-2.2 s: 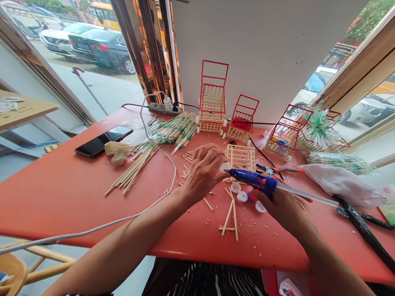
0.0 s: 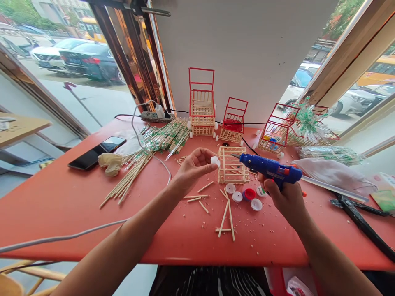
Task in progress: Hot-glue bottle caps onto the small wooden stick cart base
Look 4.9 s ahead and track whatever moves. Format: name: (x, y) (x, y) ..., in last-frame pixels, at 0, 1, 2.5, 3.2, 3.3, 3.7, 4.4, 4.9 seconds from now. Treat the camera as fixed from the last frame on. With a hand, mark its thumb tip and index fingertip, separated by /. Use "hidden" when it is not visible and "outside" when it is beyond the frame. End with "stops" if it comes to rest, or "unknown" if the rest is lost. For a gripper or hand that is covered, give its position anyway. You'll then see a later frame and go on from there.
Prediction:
blue hot glue gun: (270, 169) (258, 174) (252, 175) (248, 177) (248, 177) (247, 179) (246, 179) (273, 165)
white bottle cap: (215, 162) (220, 165) (216, 165) (218, 169) stops
left hand: (220, 165)/(213, 157) (221, 169)/(221, 159) (222, 168)/(220, 161) (220, 170)/(225, 164) (220, 169)/(225, 164) (219, 169)/(223, 163) (219, 168)/(222, 164) (225, 170)/(217, 166)
right hand: (261, 176)/(260, 184) (252, 182)/(254, 189) (249, 183)/(249, 183) (246, 183)/(246, 184) (247, 183)/(247, 183) (245, 184)/(247, 186) (245, 185)/(245, 186) (265, 172)/(260, 181)

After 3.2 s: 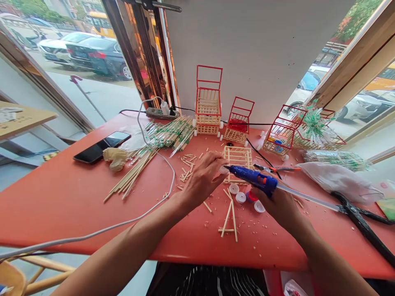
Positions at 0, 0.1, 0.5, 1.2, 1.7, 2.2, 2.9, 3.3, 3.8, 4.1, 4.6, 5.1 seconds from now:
blue hot glue gun: (254, 178) (253, 178) (252, 180) (251, 180) (280, 167) (293, 160) (290, 159) (285, 159) (285, 159) (284, 159) (286, 159) (289, 158)
white bottle cap: (223, 169) (223, 169) (222, 168) (223, 169) (222, 168) (220, 162) (239, 155) stops
left hand: (226, 170)/(231, 164) (225, 169)/(231, 164) (225, 169)/(229, 163) (224, 168)/(228, 164) (230, 170)/(222, 166) (220, 165)/(224, 158) (236, 156)/(243, 148) stops
right hand: (251, 184)/(251, 185) (252, 184)/(252, 184) (250, 186)/(251, 187) (250, 187)/(250, 187) (272, 174)/(266, 183) (286, 168)/(273, 179) (288, 167)/(273, 177) (282, 168)/(267, 176) (280, 168)/(267, 175) (279, 168)/(267, 176) (281, 168)/(268, 176) (285, 167)/(272, 177)

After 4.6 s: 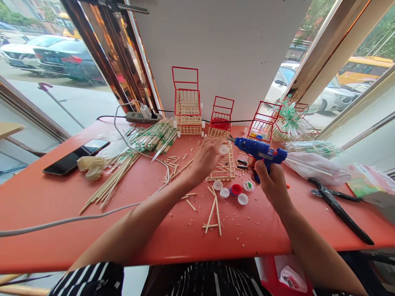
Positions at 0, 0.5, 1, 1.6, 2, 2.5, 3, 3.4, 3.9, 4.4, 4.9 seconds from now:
blue hot glue gun: (260, 150) (262, 150) (266, 149) (275, 146) (282, 145) (281, 146) (263, 150) (248, 160) (240, 166) (252, 160) (237, 173)
red bottle cap: (236, 189) (236, 189) (236, 189) (236, 189) (236, 189) (232, 185) (225, 180) (227, 180) (227, 182) (206, 163) (200, 164)
left hand: (222, 152)/(227, 146) (221, 153)/(226, 144) (215, 166)/(224, 163) (171, 141)/(177, 137) (231, 192)/(235, 187) (233, 192)/(234, 195) (224, 174)/(231, 181) (226, 176)/(233, 179) (229, 187)/(232, 187) (212, 169)/(209, 161) (205, 168)/(205, 159)
right hand: (255, 159)/(247, 168) (257, 158)/(250, 169) (262, 157)/(253, 170) (271, 153)/(259, 166) (277, 151)/(263, 163) (277, 153)/(262, 165) (252, 158)/(252, 169) (229, 174)/(237, 172) (222, 182)/(225, 175) (245, 170)/(237, 172) (232, 181)/(236, 188)

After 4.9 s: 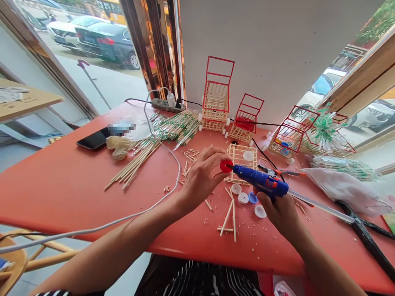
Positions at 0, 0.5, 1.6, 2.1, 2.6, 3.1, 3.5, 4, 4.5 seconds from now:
left hand: (228, 170)/(232, 162) (227, 167)/(228, 159) (229, 159)/(228, 158) (230, 161)/(228, 159) (229, 160)/(229, 161) (229, 160)/(229, 160) stops

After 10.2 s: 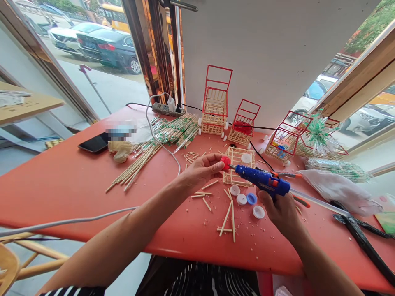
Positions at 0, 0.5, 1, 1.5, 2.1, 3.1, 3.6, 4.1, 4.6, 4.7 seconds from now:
blue hot glue gun: (263, 179) (263, 179) (270, 180) (265, 180) (259, 181) (254, 182) stops
red bottle cap: (225, 164) (225, 164) (222, 162) (225, 168) (225, 170) stops
left hand: (228, 163)/(228, 161) (228, 163)/(228, 161) (229, 168)/(227, 160) (228, 170)/(227, 165) (230, 173)/(227, 166) (231, 175)/(225, 169) stops

